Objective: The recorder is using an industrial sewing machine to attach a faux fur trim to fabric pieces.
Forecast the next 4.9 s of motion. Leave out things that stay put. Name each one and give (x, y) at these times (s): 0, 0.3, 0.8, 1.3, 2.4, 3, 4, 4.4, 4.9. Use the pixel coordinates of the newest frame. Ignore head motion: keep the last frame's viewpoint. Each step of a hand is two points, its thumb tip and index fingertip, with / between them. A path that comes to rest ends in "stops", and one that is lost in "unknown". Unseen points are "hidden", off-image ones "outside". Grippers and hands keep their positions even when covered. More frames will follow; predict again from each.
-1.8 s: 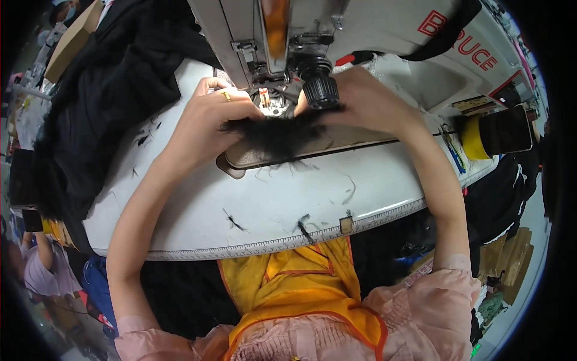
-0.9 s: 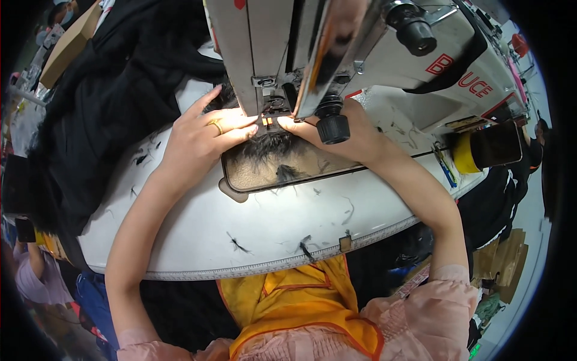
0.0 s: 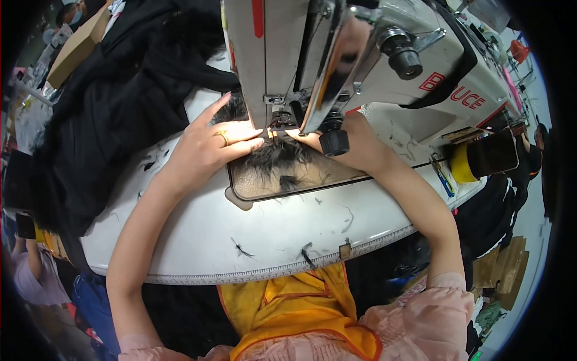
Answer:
black long-sleeved garment: (117, 108) (121, 103) (117, 107) (109, 122) (116, 118) (119, 109) (115, 111) (121, 116) (122, 113)
black faux fur cuff trim: (274, 153) (277, 155) (277, 156) (279, 164) (281, 174) (275, 158) (268, 164) (272, 174) (282, 189)
left hand: (239, 154)/(257, 147) (239, 151)/(258, 146) (234, 151)/(254, 147) (246, 163)/(260, 154) (248, 169)/(268, 157) (241, 153)/(260, 140) (238, 157)/(255, 146) (241, 169)/(253, 159) (255, 183)/(267, 173)
right hand: (321, 146)/(322, 144) (318, 150)/(324, 148) (317, 149)/(320, 146) (306, 147)/(291, 133) (314, 159)/(288, 155) (302, 147)/(293, 142) (299, 155)/(294, 147) (308, 155)/(292, 147) (308, 174)/(292, 163)

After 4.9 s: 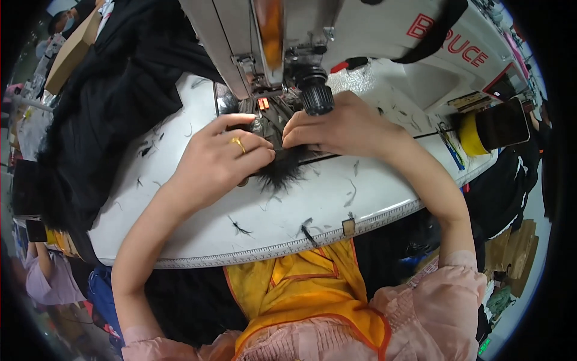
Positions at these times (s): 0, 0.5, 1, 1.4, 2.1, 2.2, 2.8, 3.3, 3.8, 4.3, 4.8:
black long-sleeved garment: (113, 104) (114, 101) (112, 104) (112, 107) (114, 101) (115, 101) (111, 103) (112, 102) (109, 117) (108, 118) (112, 114)
black faux fur cuff trim: (279, 164) (269, 129) (271, 130) (271, 151) (264, 134) (269, 131) (257, 130) (257, 130) (267, 140) (274, 133) (268, 129)
left hand: (251, 159)/(262, 147) (239, 127)/(254, 120) (240, 128)/(252, 120) (241, 146)/(252, 134) (228, 133)/(248, 121) (228, 132)/(248, 121) (218, 127)/(247, 115) (221, 126)/(253, 116) (239, 141)/(255, 118) (275, 141)/(265, 122) (264, 139)/(265, 128)
right hand: (307, 147)/(289, 136) (310, 117)/(302, 114) (300, 116)/(275, 108) (300, 130)/(278, 125) (292, 125)/(294, 118) (300, 123)/(293, 116) (301, 120)/(278, 115) (297, 123)/(279, 112) (314, 120)/(295, 112) (298, 131)/(285, 115) (286, 127)/(281, 113)

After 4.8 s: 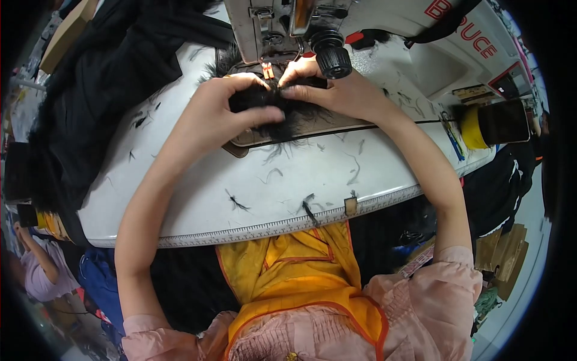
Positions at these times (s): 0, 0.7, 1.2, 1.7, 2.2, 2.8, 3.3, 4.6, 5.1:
black long-sleeved garment: (106, 81) (106, 81) (109, 80) (111, 77) (109, 77) (112, 75) (112, 74) (95, 119) (120, 98)
black faux fur cuff trim: (270, 101) (260, 90) (257, 94) (258, 97) (266, 115) (272, 101) (266, 97) (153, 64) (47, 189)
left hand: (267, 111)/(267, 100) (239, 105)/(242, 88) (257, 110)/(259, 86) (255, 101)/(257, 80) (252, 109)/(257, 105) (247, 112)/(259, 102) (243, 113)/(260, 92) (129, 64)/(147, 51) (70, 197)/(50, 194)
right hand: (290, 100)/(285, 86) (313, 84)/(318, 75) (278, 106)/(276, 87) (276, 108)/(273, 91) (293, 104)/(281, 93) (303, 106)/(296, 97) (294, 104)/(302, 85) (322, 88)/(319, 81) (341, 85)/(328, 76)

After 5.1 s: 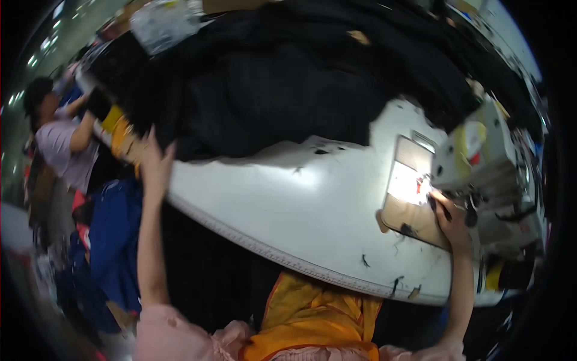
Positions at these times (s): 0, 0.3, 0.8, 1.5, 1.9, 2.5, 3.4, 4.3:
black long-sleeved garment: (257, 95) (273, 89) (273, 91) (241, 97) (265, 98) stops
black faux fur cuff trim: hidden hidden hidden hidden (426, 147) (416, 183) (407, 196) (418, 191)
narrow black faux fur strip: hidden hidden hidden hidden hidden (386, 161) (390, 147) (390, 135)
left hand: (172, 139)/(153, 118) (229, 136)/(228, 114) (371, 173)/(369, 178) (366, 148)/(364, 150) (414, 146)/(424, 136) (367, 178)/(388, 174) (395, 198)/(398, 187) (397, 179)/(400, 171)
right hand: (437, 207)/(434, 197) (425, 212)/(419, 203) (459, 183)/(464, 174) (462, 165)/(466, 154) (435, 179)/(436, 169) (432, 219)/(424, 202) (409, 205)/(412, 196) (418, 195)/(422, 198)

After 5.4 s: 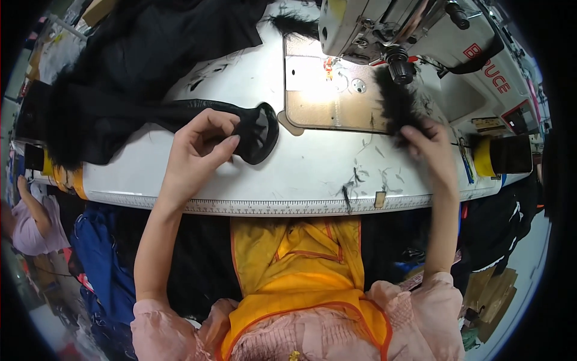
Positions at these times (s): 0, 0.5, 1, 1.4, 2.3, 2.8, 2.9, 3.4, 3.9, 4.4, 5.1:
black long-sleeved garment: (144, 68) (141, 82) (146, 74) (149, 72) (160, 62) (156, 69) (155, 69) (154, 64) (153, 65) (145, 71) (149, 74)
black faux fur cuff trim: (398, 104) (188, 167) (232, 130) (327, 155) (308, 166) (295, 219) (296, 217) (273, 196) (278, 178) (274, 180) (285, 205)
left hand: (236, 141)/(233, 136) (178, 150)/(176, 129) (164, 106)/(164, 95) (204, 87)/(198, 52) (304, 172)/(299, 159) (310, 225)/(306, 208) (300, 217)/(301, 206) (264, 157)/(270, 153) (276, 164)/(275, 152) (267, 175)/(266, 165) (282, 220)/(282, 205)
right hand: (398, 126)/(396, 124) (242, 167)/(221, 163) (278, 146)/(269, 141) (359, 186)/(358, 173) (336, 188)/(324, 179) (332, 213)/(316, 209) (329, 213)/(315, 212) (317, 205)/(304, 200) (320, 191)/(302, 184) (310, 201)/(300, 194) (304, 220)/(294, 192)

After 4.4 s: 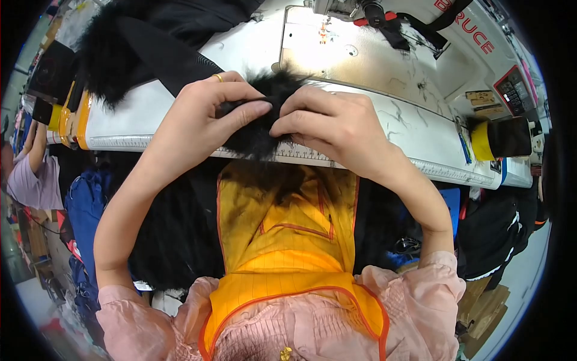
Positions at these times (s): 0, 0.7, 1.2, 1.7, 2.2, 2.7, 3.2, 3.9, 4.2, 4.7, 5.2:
black long-sleeved garment: (162, 32) (160, 34) (171, 13) (189, 9) (205, 4) (188, 13) outside (201, 3) outside (201, 4) (198, 3)
black faux fur cuff trim: (261, 113) (270, 140) (264, 129) (286, 51) (296, 7) (310, 29) (324, 55) (302, 52) (303, 51) (313, 54) (326, 56)
left hand: (255, 106)/(257, 100) (266, 153)/(267, 137) (257, 148)/(265, 132) (282, 93)/(291, 78) (291, 28)/(293, 22) (300, 26)/(308, 16) (297, 60)/(315, 53) (257, 49)/(265, 30) (295, 21)/(307, 11) (295, 68)/(312, 56) (305, 67)/(321, 57)
right hand: (296, 141)/(285, 127) (289, 160)/(281, 130) (296, 156)/(295, 137) (323, 91)/(307, 79) (366, 48)/(367, 43) (354, 58)/(352, 54) (345, 72)/(344, 61) (343, 76)/(333, 66) (343, 74)/(330, 65) (333, 72)/(327, 53) (338, 70)/(344, 49)

